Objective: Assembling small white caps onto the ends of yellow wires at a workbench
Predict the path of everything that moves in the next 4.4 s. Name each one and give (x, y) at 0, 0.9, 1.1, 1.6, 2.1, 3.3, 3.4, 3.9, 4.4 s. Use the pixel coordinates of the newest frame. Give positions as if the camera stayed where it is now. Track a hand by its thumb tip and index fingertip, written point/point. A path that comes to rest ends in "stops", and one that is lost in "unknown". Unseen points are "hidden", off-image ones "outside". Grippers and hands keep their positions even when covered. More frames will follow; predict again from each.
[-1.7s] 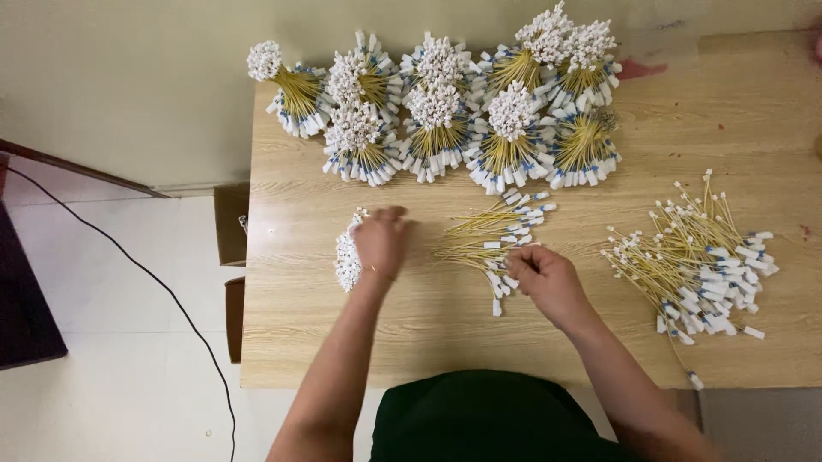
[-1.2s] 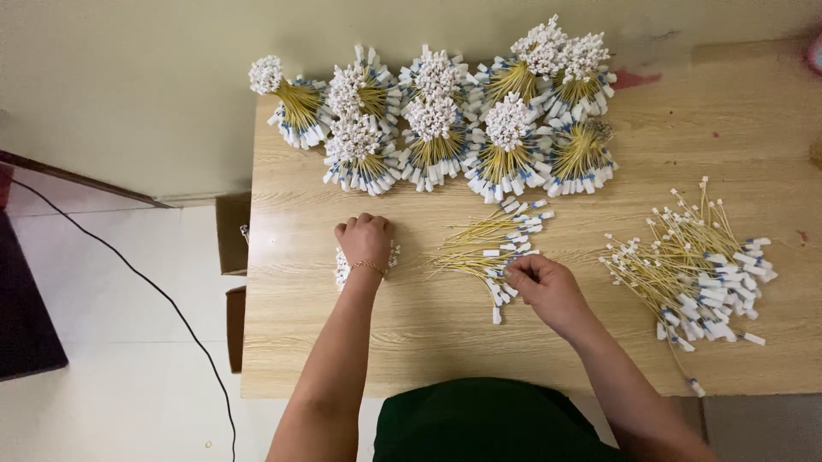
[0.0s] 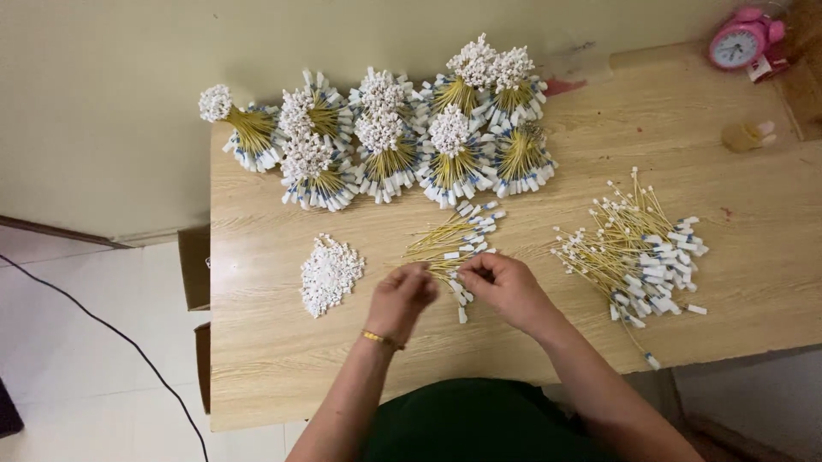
yellow wire with blue-white connector: (462, 271) (584, 120) (539, 136) (485, 253) (484, 257) (469, 250) (468, 248) (468, 247) (475, 251)
small white cap: (425, 268) (449, 266) (449, 259) (454, 252) (456, 255) (448, 250) (446, 246) (446, 246) (452, 249)
left hand: (425, 269)/(427, 265) (442, 266)/(449, 257) (442, 262)/(446, 252) (448, 255)/(454, 243) (450, 257)/(457, 246) (444, 250)/(449, 241) (438, 248)/(444, 238) (437, 247)/(444, 238) (444, 251)/(450, 240)
right hand: (463, 277)/(460, 273) (576, 120)/(583, 130) (527, 140)/(532, 139) (464, 251)/(465, 250) (470, 254)/(469, 257) (456, 250)/(450, 255) (462, 249)/(456, 254) (468, 256)/(462, 241) (465, 253)/(465, 249)

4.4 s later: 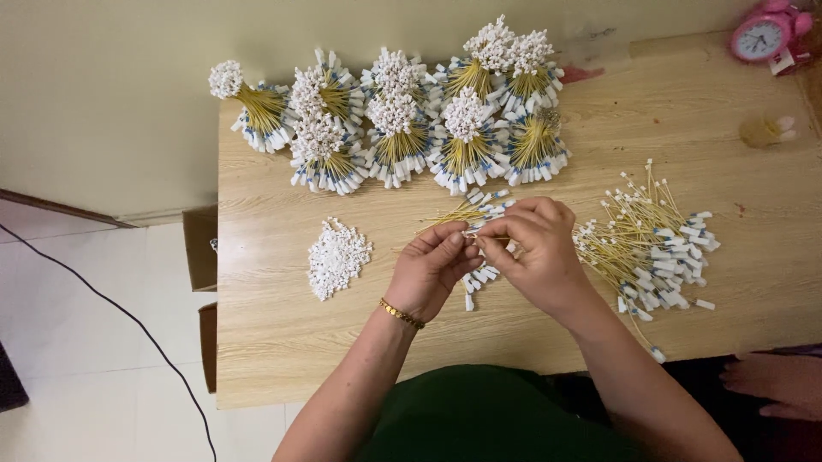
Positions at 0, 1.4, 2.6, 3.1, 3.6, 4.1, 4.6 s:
tied bundle of capped yellow wires: (397, 139) (397, 139) (396, 125) (387, 95) (395, 117) (391, 133) (391, 133)
loose bunch of uncapped yellow wires: (475, 225) (475, 225) (475, 225) (475, 225) (475, 225) (460, 242) (467, 251)
yellow wire with blue-white connector: (491, 237) (498, 245) (581, 234) hidden hidden hidden hidden
small white cap: (466, 235) (479, 240) (558, 229) hidden hidden hidden hidden
left hand: (458, 237)/(464, 226) (473, 242)/(477, 235) (402, 126)/(389, 121) (389, 81)/(370, 80) (396, 110)/(374, 103) (437, 252)/(437, 220) (431, 266)/(437, 251)
right hand: (482, 239)/(482, 234) (484, 242)/(485, 239) (555, 235)/(566, 226) (400, 183)/(404, 179) (398, 206)/(407, 213) (471, 209)/(455, 202) (482, 211)/(477, 194)

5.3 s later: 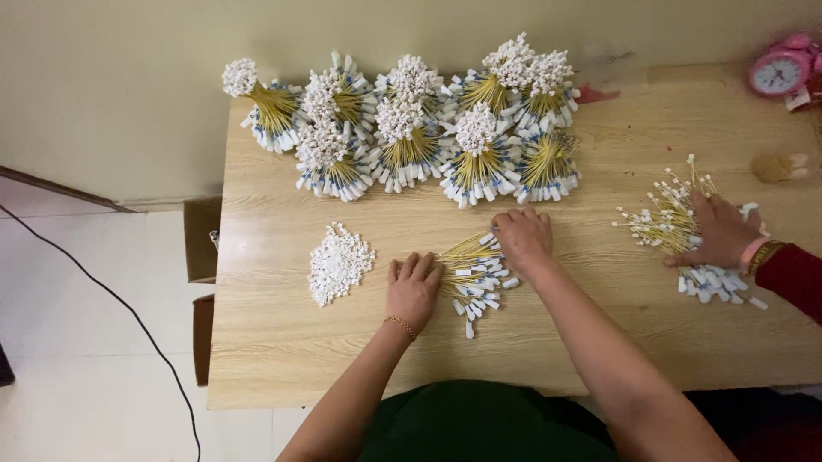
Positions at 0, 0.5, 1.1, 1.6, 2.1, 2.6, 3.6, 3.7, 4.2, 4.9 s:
yellow wire with blue-white connector: hidden (486, 238) (469, 248) (465, 254) (483, 251) (483, 254) (478, 259) (479, 258) (476, 260) (484, 258)
left hand: (436, 283)/(442, 269) (450, 251)/(444, 221) (422, 252)/(426, 252) (451, 269)/(449, 269) (381, 254)/(375, 245) (382, 247)/(376, 244) (432, 243)/(444, 237) stops
right hand: (495, 233)/(497, 226) (499, 232)/(501, 222) (529, 241)/(526, 231) (459, 264)/(452, 265) (476, 267)/(474, 264) (472, 267)/(471, 259) (463, 246)/(462, 253) (460, 250)/(463, 254) (461, 247)/(459, 256) (465, 252)/(466, 256)

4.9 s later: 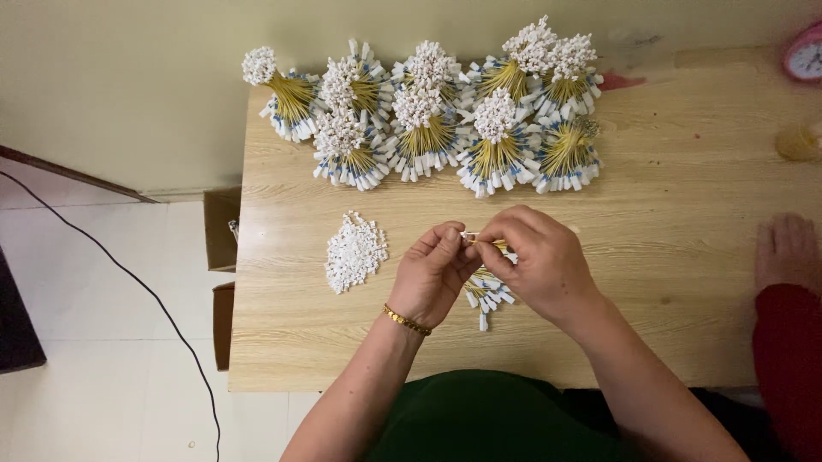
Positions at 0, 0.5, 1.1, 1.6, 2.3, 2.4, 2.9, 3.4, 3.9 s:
yellow wire with blue-white connector: (503, 240) (509, 244) (505, 243) (512, 236) (594, 246) (621, 255) (631, 264) stops
yellow wire with blue-white connector: hidden hidden hidden hidden hidden hidden (513, 241) (508, 240) (487, 267)
small white cap: (464, 235) (469, 237) (472, 245) (478, 243) (571, 244) (581, 244) (583, 246) (585, 249) (588, 253)
left hand: (453, 233)/(461, 230) (458, 235)/(466, 230) (462, 242)/(468, 238) (471, 240)/(474, 236) (447, 250)/(446, 235) (440, 256)/(440, 245) (444, 263)/(448, 255) (499, 243)/(503, 245) (469, 275)/(469, 276)
right hand: (482, 238)/(483, 243) (490, 237)/(493, 245) (486, 242)/(491, 246) (490, 239)/(498, 244) (561, 245)/(563, 241) (591, 247)/(592, 245) (548, 243)/(546, 233) (518, 240)/(514, 232) (498, 274)/(488, 259)

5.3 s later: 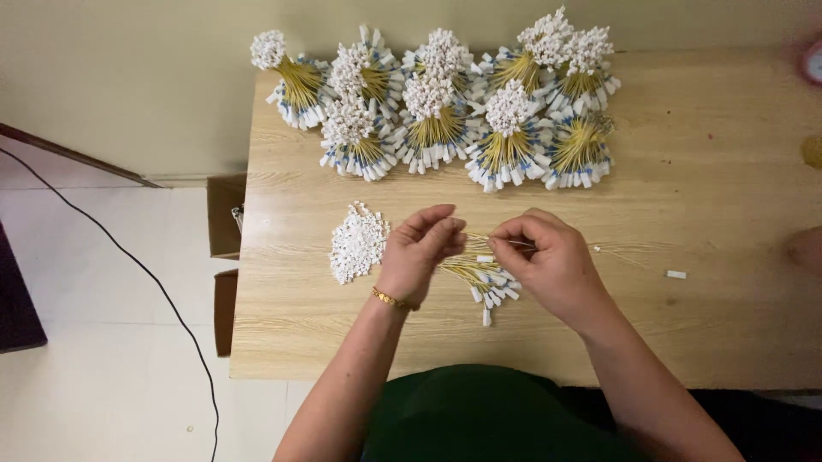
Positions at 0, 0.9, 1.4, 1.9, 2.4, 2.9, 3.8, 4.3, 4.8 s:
yellow wire with blue-white connector: (524, 244) (534, 251) (529, 250) (522, 240) (525, 249) (529, 245) (583, 247) (646, 246) hidden
small white cap: hidden (482, 240) (482, 242) (471, 234) (478, 239) (482, 238) (566, 226) (609, 220) (609, 220)
left hand: (452, 223)/(451, 210) (474, 244)/(480, 233) (474, 244)/(479, 237) (465, 236)/(469, 230) (470, 241)/(474, 234) (476, 240)/(479, 233) (442, 244)/(441, 228) (460, 261)/(466, 245) (482, 265)/(488, 252)
right hand: (493, 245)/(494, 240) (506, 244)/(508, 250) (501, 243)/(503, 251) (507, 238)/(496, 235) (496, 248)/(496, 244) (501, 244)/(510, 248) (547, 256)/(550, 252) (565, 244)/(564, 233) (543, 243)/(539, 232)

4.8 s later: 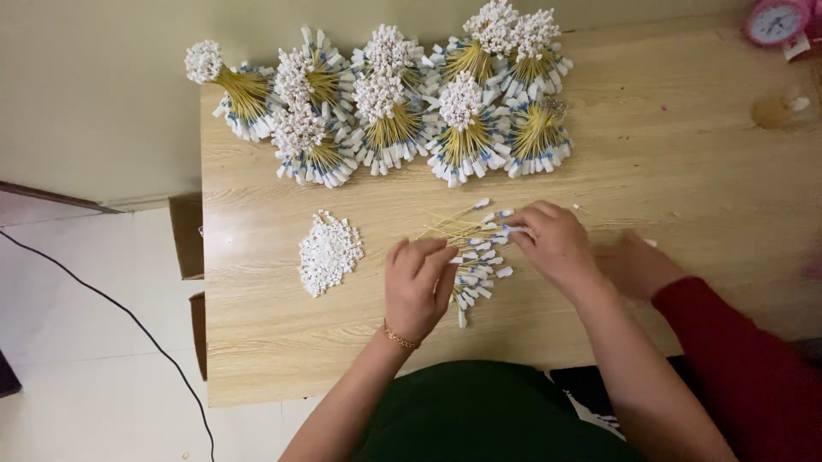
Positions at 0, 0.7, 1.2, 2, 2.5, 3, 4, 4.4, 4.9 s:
yellow wire with blue-white connector: (482, 235) (477, 245) (469, 264) (481, 253) (475, 247) (485, 253) (481, 248) (479, 247) (469, 245)
small white cap: hidden hidden hidden hidden (420, 244) (444, 249) (447, 247) (448, 247) (441, 248)
left hand: (454, 265)/(457, 252) (425, 256)/(428, 253) (448, 275)/(448, 273) (368, 257)/(361, 252) (425, 249)/(416, 234) (437, 252)/(442, 241) (439, 253)/(444, 242) (440, 252)/(444, 241) (435, 250)/(437, 242)
right hand: (513, 234)/(508, 223) (524, 253)/(521, 235) (460, 273)/(455, 272) (467, 257)/(465, 256) (453, 253)/(452, 251) (462, 257)/(465, 254) (461, 249)/(465, 252) (459, 250)/(465, 255) (450, 248)/(450, 250)

